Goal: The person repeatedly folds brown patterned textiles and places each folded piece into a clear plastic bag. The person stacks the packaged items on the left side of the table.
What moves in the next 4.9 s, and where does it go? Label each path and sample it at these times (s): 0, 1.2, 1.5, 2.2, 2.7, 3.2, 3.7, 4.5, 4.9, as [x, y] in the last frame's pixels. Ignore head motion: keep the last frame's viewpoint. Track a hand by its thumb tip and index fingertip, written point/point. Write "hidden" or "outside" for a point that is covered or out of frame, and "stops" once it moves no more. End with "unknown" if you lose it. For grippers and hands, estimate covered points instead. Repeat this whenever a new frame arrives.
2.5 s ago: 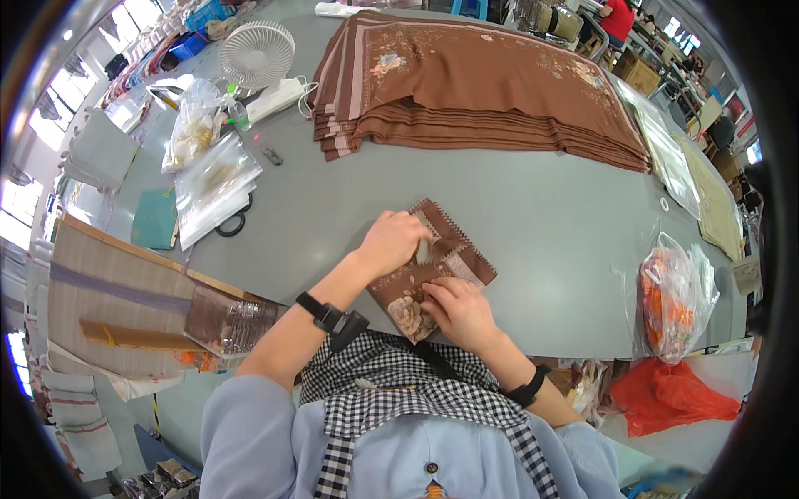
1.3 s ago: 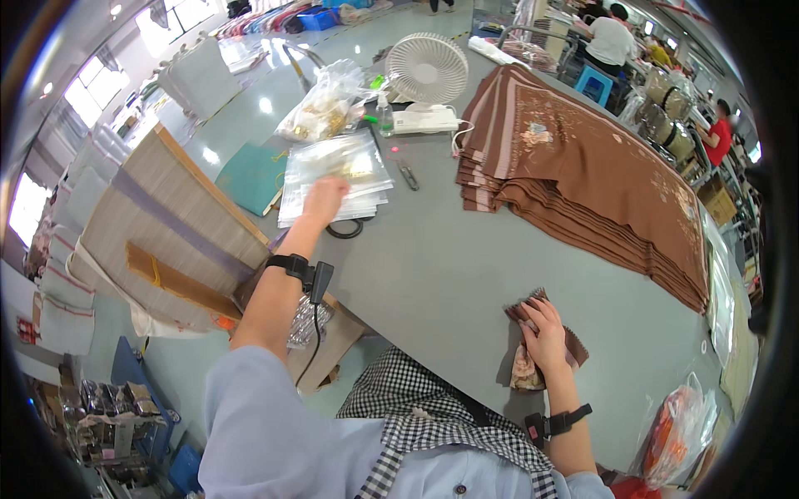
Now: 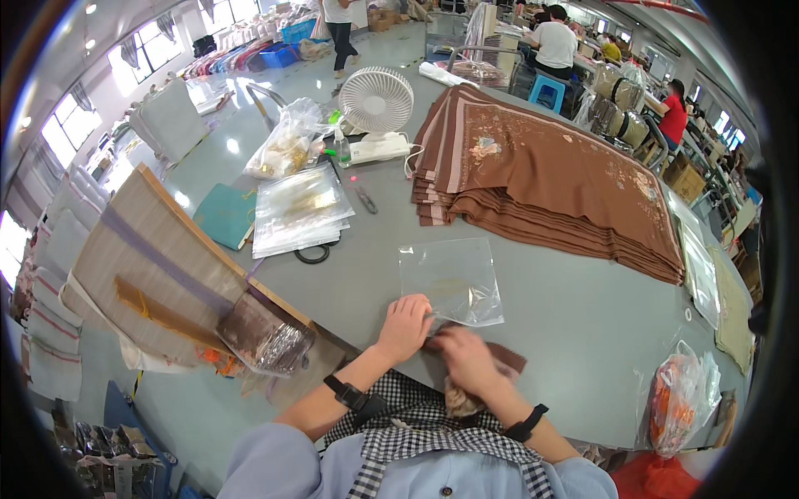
brown floral scarf: [479, 371] [443, 315] [441, 331] [425, 309] [418, 306] [411, 324] [425, 312] [399, 315] [392, 318]
clear plastic bag: [449, 282] [418, 296] [429, 310] [424, 305] [418, 306] [410, 326] [421, 312] [399, 316] [392, 318]
left hand: [428, 322]/[428, 310] [445, 364]/[462, 344] [464, 395]/[470, 383] [442, 321]/[443, 287] [445, 330]/[442, 290] [386, 383]/[390, 392] [401, 379]/[400, 394] [403, 374]/[401, 385] [359, 370]/[362, 380]
right hand: [448, 355]/[437, 343] [468, 367]/[448, 354] [469, 376]/[451, 364] [422, 380]/[415, 346] [451, 376]/[452, 347] [433, 391]/[425, 383] [434, 381]/[431, 375] [414, 376]/[413, 379] [456, 336]/[458, 343]

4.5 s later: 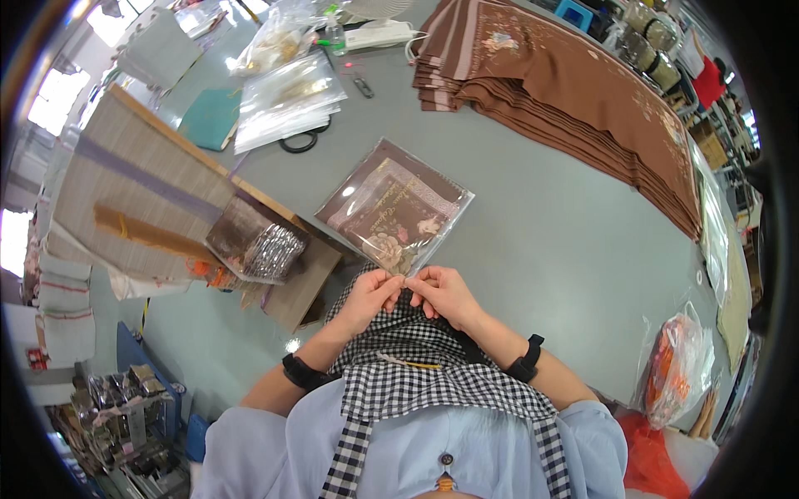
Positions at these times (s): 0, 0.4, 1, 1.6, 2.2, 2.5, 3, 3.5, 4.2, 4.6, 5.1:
brown floral scarf: [395, 210] [388, 214] [234, 294] [247, 238] [261, 242] stops
clear plastic bag: [395, 210] [388, 214] [235, 294] [250, 239] [270, 242] stops
brown floral scarf: [581, 90] [581, 90] [581, 90] [581, 90] [581, 90] [573, 77] [589, 85] [534, 163] [520, 142] [560, 28] [502, 213]
left hand: [397, 278]/[394, 292] [349, 273]/[352, 284] [215, 295]/[216, 279] [275, 256]/[244, 226] [336, 85]/[334, 75] [453, 75]/[454, 76] [373, 41]/[378, 36] [489, 246]/[494, 238] outside unknown
right hand: [409, 281]/[408, 285] [458, 238]/[461, 246] [449, 257]/[444, 235] [469, 280]/[460, 254] [540, 218]/[536, 210] [577, 229]/[572, 226] [582, 191]/[597, 165] [520, 108]/[508, 48] unknown

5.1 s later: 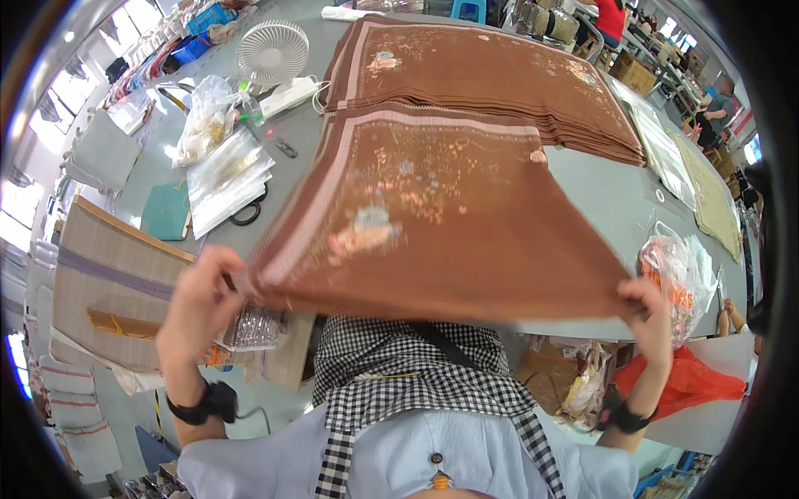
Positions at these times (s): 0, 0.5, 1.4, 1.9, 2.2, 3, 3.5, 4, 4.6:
brown floral scarf: [437, 218] [431, 234] [439, 257] [437, 259] [416, 246] [446, 244] [450, 261] [463, 272] [492, 257]
left hand: [236, 291]/[236, 270] [315, 213]/[306, 195] [305, 187]/[306, 184] [487, 330]/[503, 296] [408, 267]/[409, 242] [454, 249]/[447, 196] [430, 267]/[429, 231] [409, 273]/[430, 260] [226, 169]/[229, 164]
right hand: [626, 323]/[622, 295] [576, 228]/[580, 220] [590, 232]/[586, 236] [570, 253]/[567, 244] [450, 249]/[462, 205] [457, 246]/[451, 235] [498, 251]/[499, 232] [418, 275]/[419, 237] [463, 235]/[458, 216]

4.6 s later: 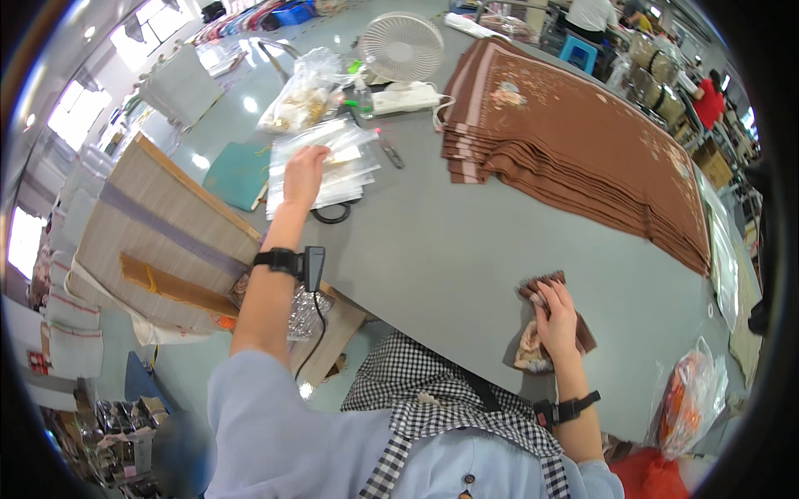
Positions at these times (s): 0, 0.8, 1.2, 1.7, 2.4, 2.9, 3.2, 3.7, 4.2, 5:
brown floral scarf: [551, 324] [539, 344] [514, 357] [496, 302] [460, 269] [463, 308] [451, 294] [459, 296] [451, 308] [428, 315]
clear plastic bag: [322, 160] [497, 276] [496, 254] [474, 242] [447, 253] [460, 301] [453, 292] [454, 293] [446, 302] [429, 312]
left hand: [323, 155]/[327, 151] [446, 322]/[440, 318] [465, 299]/[468, 287] [451, 305]/[473, 268] [437, 314]/[453, 273] [482, 403]/[491, 368] [473, 367]/[485, 352] [462, 296]/[466, 259] [395, 333]/[391, 329] [357, 328]/[357, 343]
right hand: [540, 303]/[543, 284] [517, 320]/[519, 300] [484, 333]/[479, 312] [456, 271]/[460, 241] [477, 329]/[453, 303] [479, 344]/[464, 328] [447, 368]/[441, 332] [455, 371]/[450, 355] [491, 316]/[489, 302] [474, 369]/[477, 364]

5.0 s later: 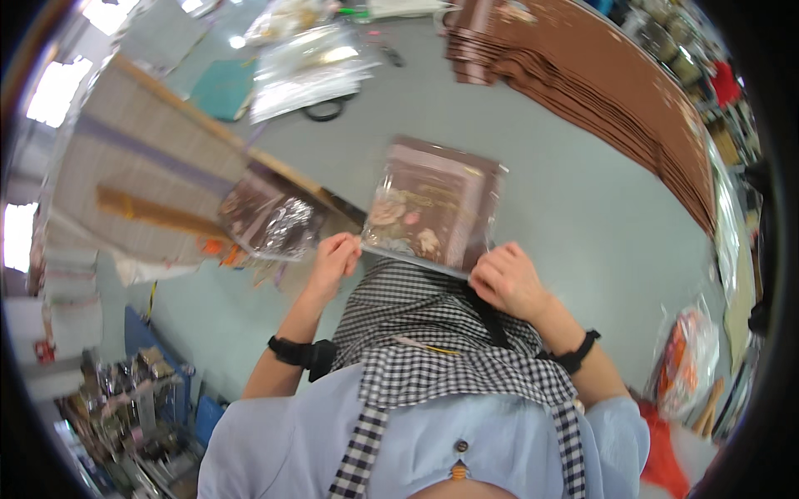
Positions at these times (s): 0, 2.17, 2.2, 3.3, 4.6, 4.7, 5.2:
brown floral scarf: [434, 206] [278, 215] stops
clear plastic bag: [434, 206] [283, 217] stops
brown floral scarf: [599, 62] [599, 62] [599, 62] [602, 72] [600, 116] [588, 129] [607, 150]
left hand: [353, 234]/[353, 250] [587, 232]/[582, 222] [611, 237]/[601, 236] [453, 37]/[456, 38] [394, 183]/[399, 188] [491, 217]/[496, 204] [395, 75]/[401, 84]
right hand: [481, 280]/[485, 273] [583, 89]/[577, 84] [580, 89]/[576, 85] [624, 118]/[624, 111] [562, 125]/[547, 95] [539, 112]/[515, 78] unknown

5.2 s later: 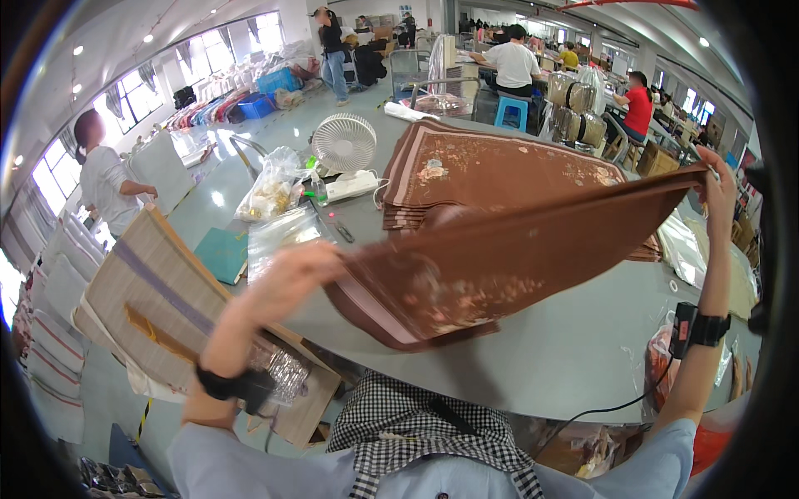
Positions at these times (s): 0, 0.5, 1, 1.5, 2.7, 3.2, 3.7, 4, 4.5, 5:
brown floral scarf: [506, 262] [501, 172] [490, 252] [468, 318] [474, 328] [470, 330] [447, 328] [464, 310] [484, 332] [477, 347]
left hand: [330, 268]/[337, 270] [335, 57]/[328, 59] [264, 239]/[273, 230] [337, 335]/[339, 334] [376, 272]/[367, 268] [506, 394]/[515, 363] [371, 359]/[362, 346] [418, 328]/[415, 295] [465, 341]/[466, 310] [436, 360]/[450, 354]
right hand: [708, 172]/[697, 150] [685, 115]/[677, 87] [678, 312]/[672, 285] [610, 361]/[604, 363] [583, 321]/[589, 316] [556, 319]/[556, 302] [471, 329]/[488, 304] [432, 347]/[432, 327] [515, 348]/[513, 333] [442, 366]/[450, 325]

